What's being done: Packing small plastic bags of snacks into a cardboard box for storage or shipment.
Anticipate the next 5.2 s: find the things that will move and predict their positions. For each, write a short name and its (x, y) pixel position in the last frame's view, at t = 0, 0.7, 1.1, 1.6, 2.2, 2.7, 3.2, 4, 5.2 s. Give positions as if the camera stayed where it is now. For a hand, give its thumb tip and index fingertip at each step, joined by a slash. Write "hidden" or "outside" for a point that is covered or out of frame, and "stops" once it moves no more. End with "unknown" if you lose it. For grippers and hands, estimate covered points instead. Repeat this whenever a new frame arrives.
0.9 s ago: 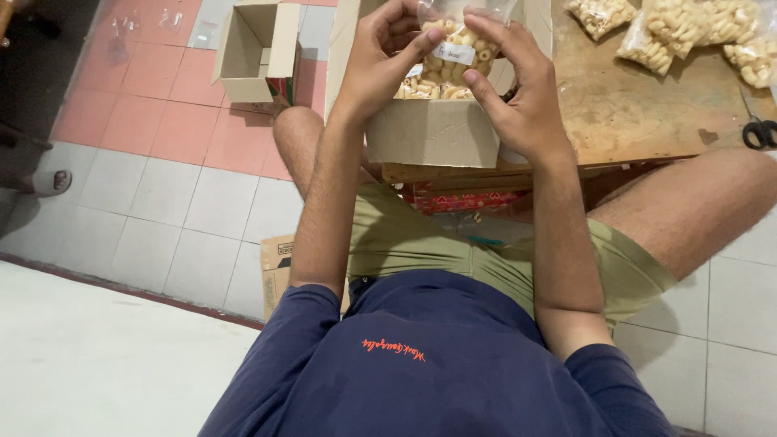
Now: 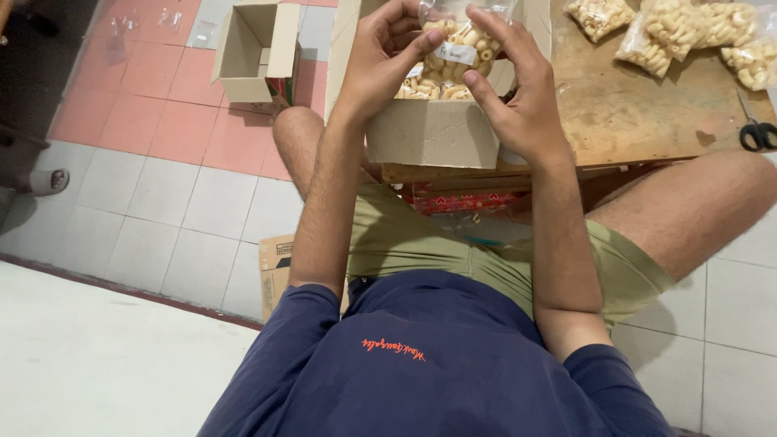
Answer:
labeled clear bag of macaroni snacks: (459, 46) (457, 48) (460, 47) (463, 51) (463, 50) (464, 52) (466, 52) (478, 46) (479, 36)
left hand: (441, 35)/(440, 24) (433, 29)/(433, 29) (433, 32)/(433, 29) (435, 38)/(442, 34) (433, 36)/(436, 33) (428, 36)/(439, 29) (428, 35)/(441, 30) (461, 80)/(443, 18) (463, 69)/(442, 2)
right hand: (465, 69)/(473, 11) (465, 71)/(473, 11) (449, 82)/(483, 1) (447, 72)/(480, 22) (447, 71)/(478, 26) (446, 76)/(476, 24) (449, 75)/(477, 24) (466, 66)/(494, 16) (464, 55)/(500, 12)

